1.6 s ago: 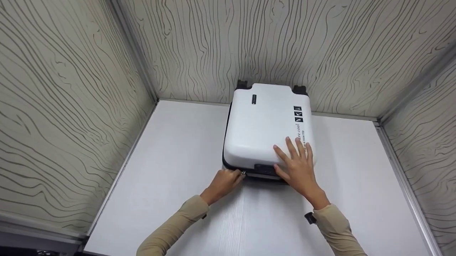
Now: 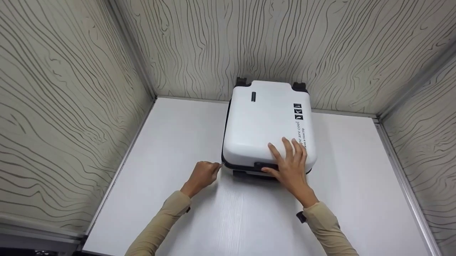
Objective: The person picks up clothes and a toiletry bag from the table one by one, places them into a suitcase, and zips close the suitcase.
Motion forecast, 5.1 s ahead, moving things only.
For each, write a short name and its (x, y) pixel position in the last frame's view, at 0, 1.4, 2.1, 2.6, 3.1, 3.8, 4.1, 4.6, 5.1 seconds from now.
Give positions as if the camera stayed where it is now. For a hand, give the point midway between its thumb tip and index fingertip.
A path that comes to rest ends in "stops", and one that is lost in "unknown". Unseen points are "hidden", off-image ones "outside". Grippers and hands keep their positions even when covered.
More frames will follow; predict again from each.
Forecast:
left hand: (227, 175) (222, 167) (223, 160) (225, 155) (225, 155) (226, 155) (226, 153) (226, 155) (226, 151)
right hand: (270, 164) (271, 164) (271, 164) (272, 164) (271, 164) (274, 163) (274, 163) (275, 162) (285, 158)

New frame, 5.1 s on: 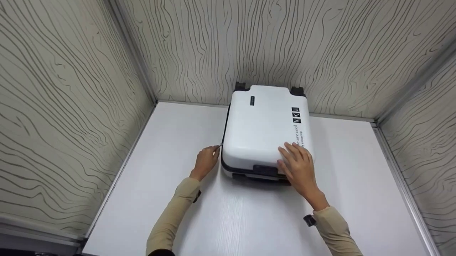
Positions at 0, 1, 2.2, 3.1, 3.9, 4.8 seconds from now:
left hand: (225, 154) (230, 146) (232, 145) (236, 155) (238, 142) (239, 141)
right hand: (284, 161) (310, 152) (316, 153) (320, 151) (323, 155) (324, 153)

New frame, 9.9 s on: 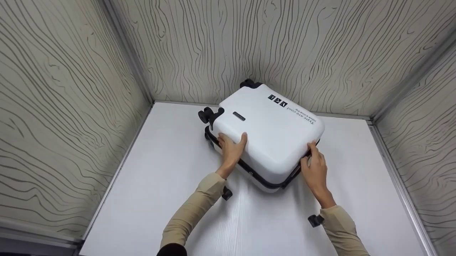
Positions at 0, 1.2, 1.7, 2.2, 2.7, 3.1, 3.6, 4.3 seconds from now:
left hand: (236, 140) (221, 124) (222, 129) (223, 135) (214, 132) (211, 128) (212, 131) (212, 137)
right hand: (312, 156) (303, 166) (310, 161) (315, 158) (310, 165) (305, 169) (300, 167) (307, 163)

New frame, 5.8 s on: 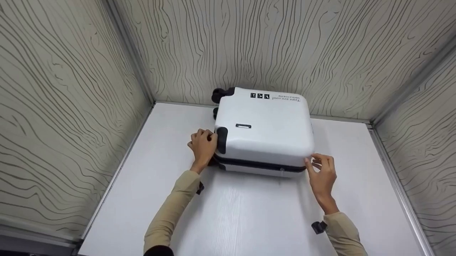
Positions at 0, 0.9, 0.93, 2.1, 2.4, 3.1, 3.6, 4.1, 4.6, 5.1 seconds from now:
left hand: (221, 142) (221, 143) (221, 143) (221, 151) (223, 152) (226, 156) (225, 157) (230, 162) stops
right hand: (314, 163) (304, 166) (304, 166) (306, 160) (308, 157) (305, 155) (298, 159) (301, 154) (294, 157) (293, 156)

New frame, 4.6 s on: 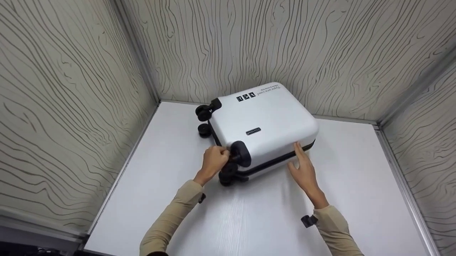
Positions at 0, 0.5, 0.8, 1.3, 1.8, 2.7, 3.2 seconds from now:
left hand: (229, 160) (231, 162) (238, 165) (240, 166) (240, 167) (251, 173) (255, 175)
right hand: (298, 158) (297, 157) (299, 153) (293, 157) (289, 160) (293, 157) (293, 158)

